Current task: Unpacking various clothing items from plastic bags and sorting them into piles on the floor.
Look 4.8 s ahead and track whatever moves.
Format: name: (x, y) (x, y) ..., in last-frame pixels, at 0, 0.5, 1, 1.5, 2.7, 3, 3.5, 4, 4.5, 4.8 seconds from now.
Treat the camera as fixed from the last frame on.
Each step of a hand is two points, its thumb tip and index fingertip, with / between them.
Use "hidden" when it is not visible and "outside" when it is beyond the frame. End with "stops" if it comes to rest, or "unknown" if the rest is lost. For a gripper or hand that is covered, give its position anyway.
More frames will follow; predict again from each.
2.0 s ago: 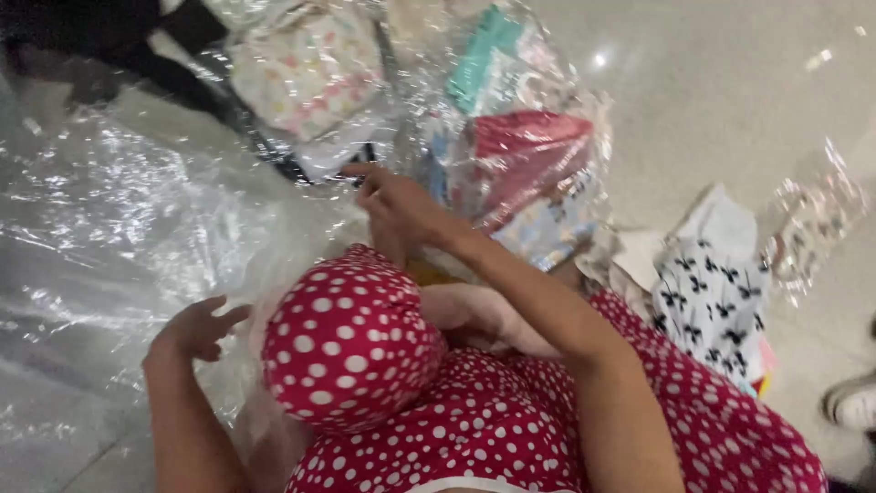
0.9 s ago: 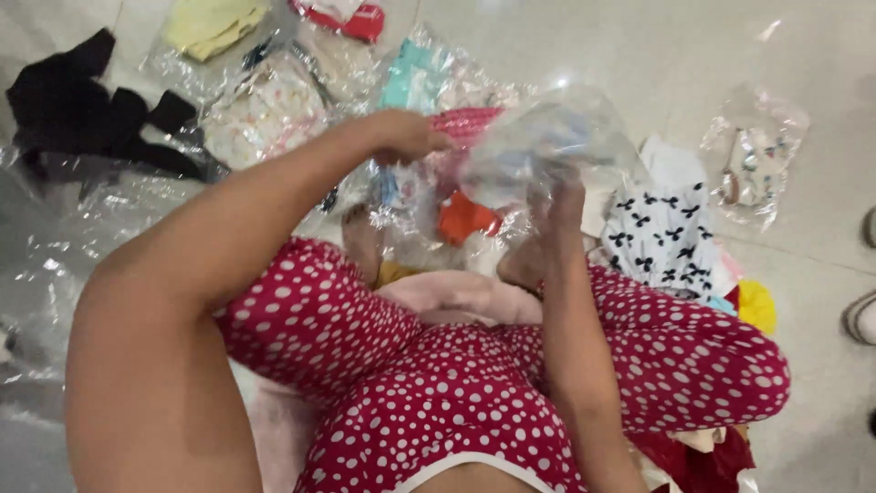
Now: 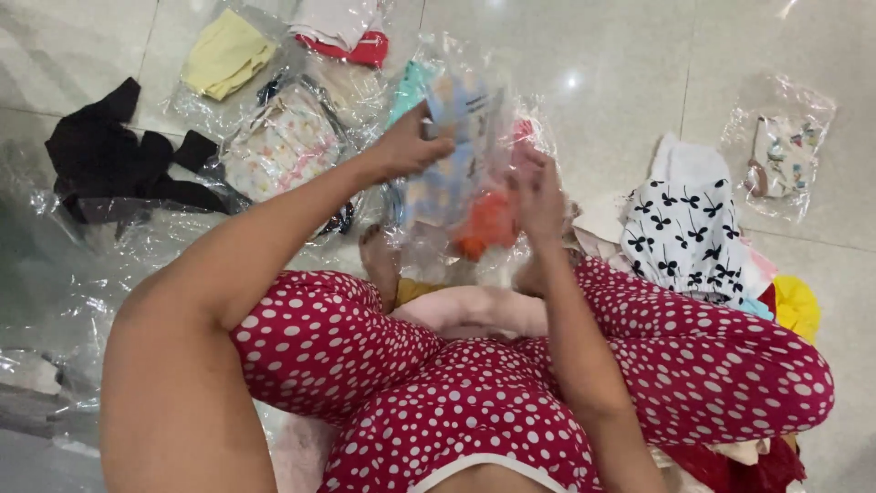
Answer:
blue checked bear-print garment: (452, 151) (423, 171) (415, 170) (402, 154) (765, 201) (746, 286) (686, 259) stops
clear plastic bag: (472, 164) (463, 172) (454, 170) (448, 149) (476, 125) (431, 129) (289, 192) (54, 321) (218, 298) hidden
left hand: (447, 145)/(437, 117) (405, 166)/(397, 155) (394, 165)/(386, 156) (375, 153)/(374, 143) (371, 104)/(386, 104) (354, 137)/(361, 127) (263, 179)/(271, 162) outside (263, 328)/(243, 325) (249, 310)/(238, 313)
right hand: (515, 168)/(537, 141) (533, 164)/(567, 147) (526, 163)/(544, 170) (573, 111)/(562, 118) (816, 198)/(817, 192) (745, 320)/(801, 310) (555, 193)/(554, 183) (241, 250)/(245, 245) (270, 256)/(262, 240) (393, 178)/(405, 141)

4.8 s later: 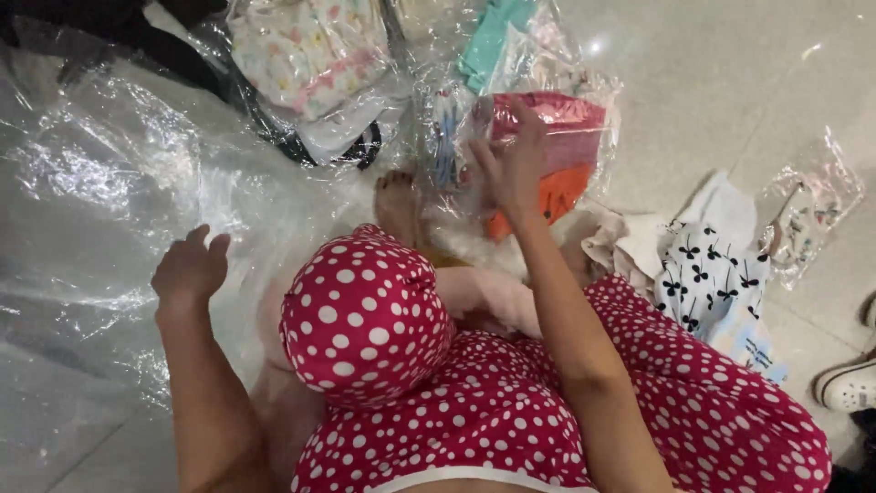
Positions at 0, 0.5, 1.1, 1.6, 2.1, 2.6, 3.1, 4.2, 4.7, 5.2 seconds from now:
orange garment: (550, 196) (550, 196) (520, 194) (548, 87) (456, 129) (450, 126) (431, 122) (378, 110) (377, 114) (371, 117)
clear plastic bag: (534, 178) (532, 174) (524, 148) (635, 44) (459, 113) (460, 118) (431, 101) (445, 133) (448, 133) (440, 136)
pink checked shorts: (550, 133) (550, 133) (539, 110) (457, 137) (499, 100) (473, 115) stops
clear plastic bag: (547, 133) (547, 133) (539, 109) (457, 145) (499, 108) (473, 124) stops
left hand: (228, 233)/(206, 227) (443, 185)/(444, 158) (462, 140)/(469, 138) (320, 101)/(289, 63) (423, 138)/(412, 148) (398, 122)/(400, 115) (382, 108)/(384, 120) (547, 133)/(519, 116) (545, 116)/(524, 112) (495, 95)/(480, 102)
right hand: (469, 145)/(503, 108) (487, 214)/(507, 176) (569, 152)/(579, 161) (701, 118)/(660, 91) (568, 142)/(600, 125) (438, 147)/(463, 86) (397, 199)/(418, 132) (566, 89)/(553, 106) (569, 102)/(563, 120) (577, 103)/(600, 83)

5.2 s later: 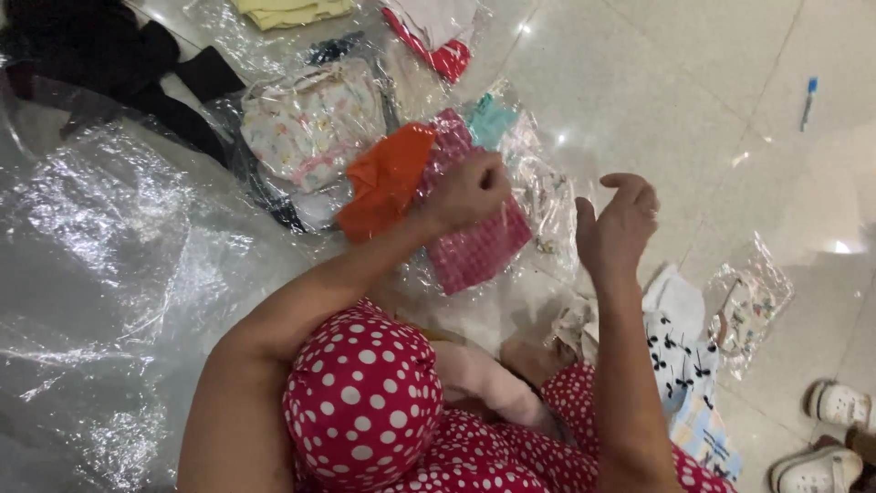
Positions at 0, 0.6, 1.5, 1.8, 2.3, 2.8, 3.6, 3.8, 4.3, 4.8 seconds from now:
orange garment: (383, 181) (395, 179) (380, 213) (378, 202) (630, 231) (682, 456) (705, 446) (711, 443) (729, 435) (729, 435)
clear plastic bag: (445, 205) (451, 199) (422, 238) (408, 227) (521, 181) (366, 117) (268, 186) (181, 234) (161, 234) hidden
left hand: (508, 186)/(495, 189) (530, 199)/(535, 192) (395, 173)/(373, 170) (400, 165)/(388, 93) (583, 158)/(573, 158) (372, 84)/(378, 93) (84, 204)/(72, 196) outside (197, 305)/(179, 291) (304, 262)/(288, 240)
right hand: (578, 201)/(599, 189) (539, 168)/(520, 163) (396, 192)/(400, 183) (388, 203)/(389, 206) (649, 280)/(650, 254) (695, 464)/(768, 478) (326, 242)/(351, 205) (244, 252)/(224, 217) (286, 234)/(275, 201) (425, 247)/(462, 183)

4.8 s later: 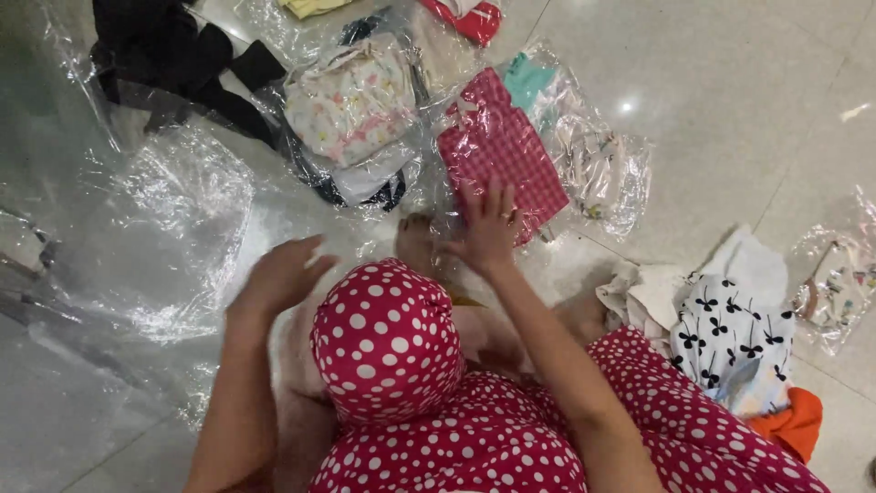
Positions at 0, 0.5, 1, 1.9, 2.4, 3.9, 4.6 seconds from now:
pink checked shorts: (501, 157) (518, 149) (475, 175) (491, 189) (515, 213) (467, 186) (670, 249)
clear plastic bag: (493, 171) (515, 156) (477, 185) (492, 196) (513, 211) (458, 211) (463, 181)
left hand: (333, 257)/(319, 242) (439, 216)/(431, 209) (433, 184)/(424, 179) (441, 193)/(447, 183) (465, 241)/(448, 244) (423, 163)/(420, 174) (407, 145)/(414, 145)
right hand: (443, 240)/(472, 176) (539, 178)/(533, 175) (552, 210)/(563, 205) (571, 151)/(569, 163) (622, 127)/(626, 114) (486, 186)/(482, 190) (680, 247)/(679, 247)

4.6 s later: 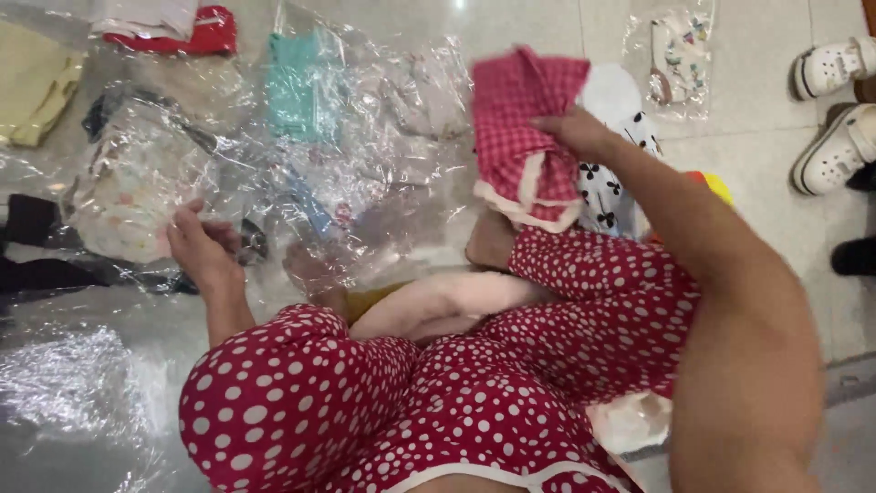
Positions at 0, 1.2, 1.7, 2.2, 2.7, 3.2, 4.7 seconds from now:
pink checked shorts: (527, 134) (544, 139) stops
clear plastic bag: (294, 192) (156, 272) (132, 427) (110, 396) hidden hidden hidden
white garment with teal print: (424, 93) (424, 93) (424, 93) (424, 93) (412, 111) (313, 114) (238, 97)
clear plastic bag: (418, 103) (418, 103) (418, 103) (418, 103) (415, 130) (328, 142) (261, 155)
left hand: (182, 213)/(195, 204) outside (144, 365)/(106, 353) (179, 372)/(149, 375) (275, 239)/(264, 214) (303, 201)/(284, 168) (245, 240)/(276, 249)
right hand: (534, 127)/(536, 127) (172, 287)/(189, 291) (161, 386)/(158, 368) (317, 171)/(304, 149) (411, 140)/(421, 136) (327, 160)/(337, 156) (267, 275)/(235, 212)

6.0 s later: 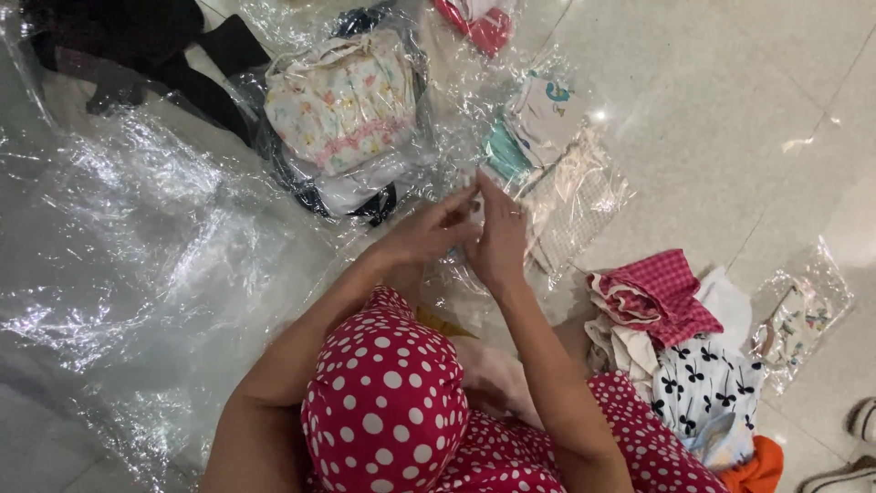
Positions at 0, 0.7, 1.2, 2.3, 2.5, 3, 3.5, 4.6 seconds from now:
white garment with teal print: (545, 119) (526, 130) (529, 125) (544, 165) (533, 182) (568, 282) (637, 257) (637, 257)
clear plastic bag: (509, 157) (493, 164) (488, 163) (553, 194) (560, 216) (499, 195) (482, 180) (169, 282)
left hand: (479, 228)/(477, 186) (449, 173)/(471, 171) (426, 220)/(411, 208) (563, 277)/(571, 237) (531, 164)/(485, 113) (439, 139)/(427, 136) (432, 140)/(422, 141) (107, 279)/(70, 236)
right hand: (464, 225)/(479, 171) (457, 214)/(457, 181) (499, 198)/(496, 190) (548, 154)/(583, 149) (548, 158)/(552, 162) (620, 241)/(612, 223) (671, 245)/(707, 218) (260, 282)/(237, 278)

